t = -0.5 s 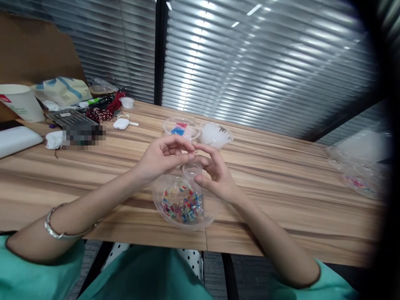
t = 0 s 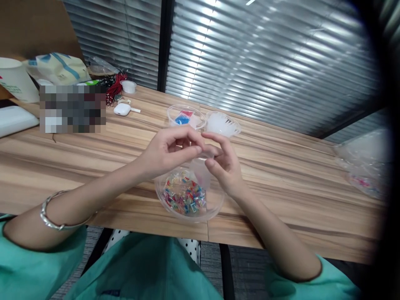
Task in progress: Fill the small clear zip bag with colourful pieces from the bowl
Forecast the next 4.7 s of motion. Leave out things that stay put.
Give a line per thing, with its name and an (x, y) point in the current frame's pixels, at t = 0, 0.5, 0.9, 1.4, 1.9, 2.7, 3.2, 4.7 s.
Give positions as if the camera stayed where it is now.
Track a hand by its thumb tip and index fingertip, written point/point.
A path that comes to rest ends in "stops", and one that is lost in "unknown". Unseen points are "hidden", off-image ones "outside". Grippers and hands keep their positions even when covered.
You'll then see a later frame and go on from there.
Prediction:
small clear zip bag: (201, 169) (201, 164) (201, 166) (197, 153) (195, 158) (197, 159) stops
left hand: (198, 149)/(201, 155) (186, 186)/(190, 197) (186, 187)/(184, 197) (191, 186)/(190, 187) (195, 144)/(193, 142) (199, 148)/(198, 145) (197, 149)/(194, 147) (177, 174)/(179, 181)
right hand: (203, 161)/(204, 136) (204, 150)/(207, 133) (202, 151)/(204, 135) (200, 149)/(198, 134) (196, 161)/(199, 133) (195, 162)/(196, 134) (197, 157)/(199, 135) (202, 149)/(203, 136)

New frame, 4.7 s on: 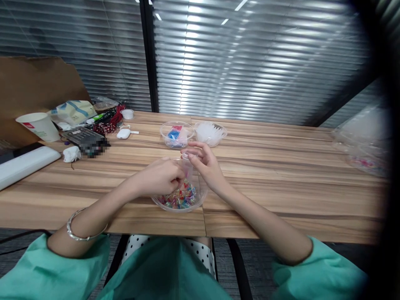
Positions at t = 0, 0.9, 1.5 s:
left hand: (174, 180)/(176, 186) (176, 172)/(174, 177) (180, 191)/(182, 194)

